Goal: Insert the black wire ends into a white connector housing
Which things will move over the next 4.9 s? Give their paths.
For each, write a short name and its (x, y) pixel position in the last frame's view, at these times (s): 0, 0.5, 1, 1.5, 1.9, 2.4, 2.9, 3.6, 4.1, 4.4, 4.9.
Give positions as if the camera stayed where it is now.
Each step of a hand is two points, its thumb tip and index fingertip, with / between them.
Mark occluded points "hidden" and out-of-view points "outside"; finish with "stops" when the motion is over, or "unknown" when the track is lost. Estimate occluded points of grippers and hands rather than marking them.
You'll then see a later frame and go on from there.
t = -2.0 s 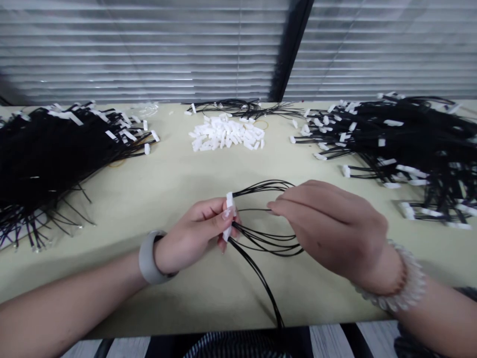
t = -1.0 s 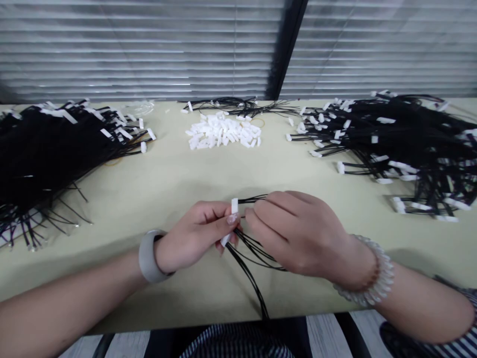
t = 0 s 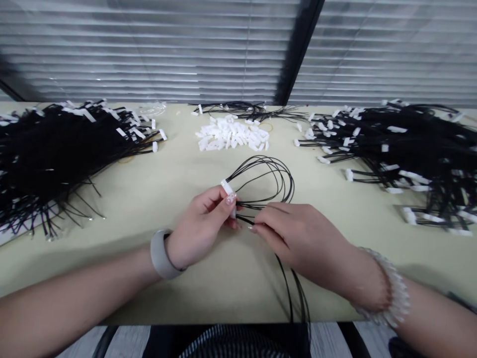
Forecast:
black wire harness with white connectors: (255, 201) (253, 200) (251, 191) (258, 200) (256, 209) (259, 214) (260, 219) (258, 232) stops
left hand: (238, 197)/(236, 208) (236, 196)/(236, 208) (229, 188)/(229, 200) (234, 194)/(235, 205) (240, 200)/(239, 211) (240, 204)/(246, 214) (245, 208)/(245, 222) (251, 216)/(244, 235) (252, 217)/(244, 233) (250, 218)/(244, 233) (248, 216)/(244, 232)
right hand: (258, 227)/(261, 231) (272, 218)/(275, 228) (310, 182)/(307, 185) (355, 141)/(365, 138) (276, 194)/(274, 200) (278, 199)/(286, 215) (287, 206)/(284, 220) (269, 210)/(266, 218) stops

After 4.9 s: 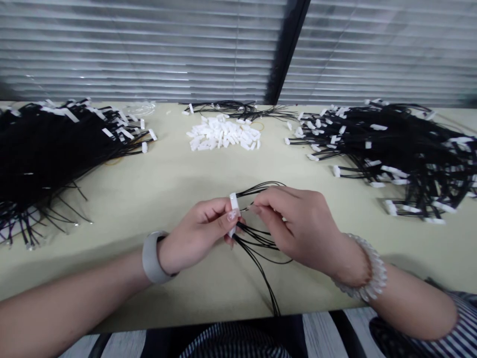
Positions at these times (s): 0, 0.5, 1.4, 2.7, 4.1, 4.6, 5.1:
black wire harness with white connectors: (250, 229) (251, 229) (250, 229) (250, 200) (253, 208) (247, 200) (249, 200)
left hand: (241, 214)/(237, 230) (243, 215)/(239, 230) (243, 213)/(244, 225) (223, 188)/(225, 198) (231, 198)/(232, 211) (225, 194)/(226, 209) (228, 196)/(228, 211)

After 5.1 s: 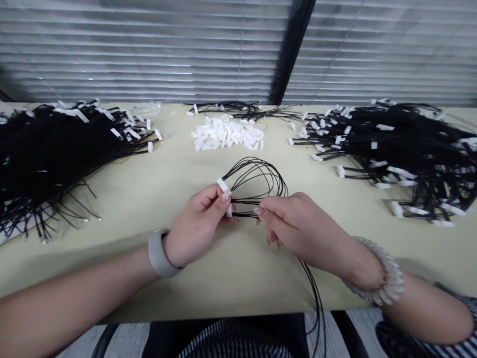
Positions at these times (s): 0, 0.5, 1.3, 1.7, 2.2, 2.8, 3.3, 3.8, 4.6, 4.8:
black wire harness with white connectors: (252, 199) (248, 191) (253, 213) (253, 217) (254, 220) (252, 189) (252, 189) (253, 186) (253, 207) (252, 208)
left hand: (231, 194)/(231, 209) (225, 186)/(224, 198) (236, 204)/(236, 218) (240, 207)/(239, 222) (243, 210)/(244, 223) (223, 185)/(222, 191) (224, 186)/(224, 192) (217, 183)/(219, 191) (233, 199)/(237, 211) (234, 200)/(238, 212)
right hand: (260, 209)/(269, 229) (316, 168)/(310, 161) (264, 202)/(270, 216) (259, 205)/(267, 218) (256, 205)/(258, 219) (276, 207)/(279, 220) (249, 210)/(251, 228) (302, 171)/(296, 165) (271, 194)/(267, 202) (272, 197)/(266, 204)

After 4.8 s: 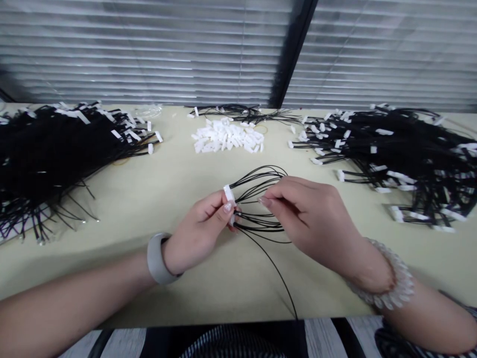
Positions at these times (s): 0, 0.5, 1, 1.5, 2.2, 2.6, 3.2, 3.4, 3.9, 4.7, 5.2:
black wire harness with white connectors: (252, 212) (256, 202) (250, 203) (246, 204) (251, 210) (252, 217) (253, 219) (253, 219) (253, 219) (253, 229) (246, 203)
left hand: (233, 203)/(237, 216) (227, 196)/(232, 206) (228, 192)/(230, 205) (229, 193)/(230, 208) (232, 198)/(231, 214) (235, 204)/(238, 218) (235, 204)/(236, 220) (235, 205)/(236, 219) (235, 205)/(236, 218) (241, 210)/(239, 227) (232, 194)/(231, 207)
right hand: (271, 201)/(266, 208) (357, 149)/(375, 155) (266, 202)/(266, 215) (263, 215)/(255, 220) (278, 203)/(269, 207) (272, 207)/(262, 209) (271, 204)/(262, 209) (272, 204)/(261, 209) (274, 204)/(263, 208) (267, 210)/(256, 215) (274, 220)/(252, 220)

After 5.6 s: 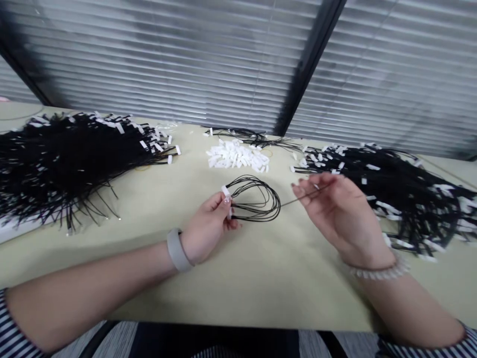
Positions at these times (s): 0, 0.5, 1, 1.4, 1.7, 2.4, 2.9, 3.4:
black wire harness with white connectors: (252, 203) (263, 212) (262, 217) (262, 220) (262, 221) (276, 239) (327, 259) (334, 171)
left hand: (235, 196)/(232, 209) (245, 210)/(242, 225) (248, 216)/(244, 230) (250, 219)/(243, 234) (250, 219)/(245, 234) (258, 221)/(248, 233) (227, 167)/(225, 156) (282, 42)/(266, 71)
right hand: (328, 188)/(323, 183) (309, 193)/(303, 184) (271, 218)/(273, 229) (271, 216)/(283, 235) (270, 216)/(286, 235) (270, 206)/(266, 203) unknown

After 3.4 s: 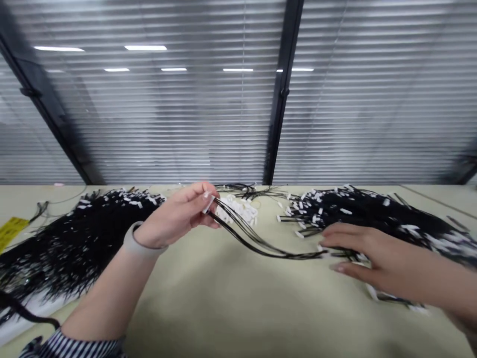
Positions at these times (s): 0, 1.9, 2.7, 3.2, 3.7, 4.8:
black wire harness with white connectors: (265, 247) (254, 197) (245, 190) (238, 205) (234, 211) (233, 208)
right hand: (323, 252)/(309, 232) (252, 187)/(259, 153) (242, 201)/(245, 163) (233, 207)/(241, 171) (231, 215)/(232, 170) (230, 215)/(237, 167)

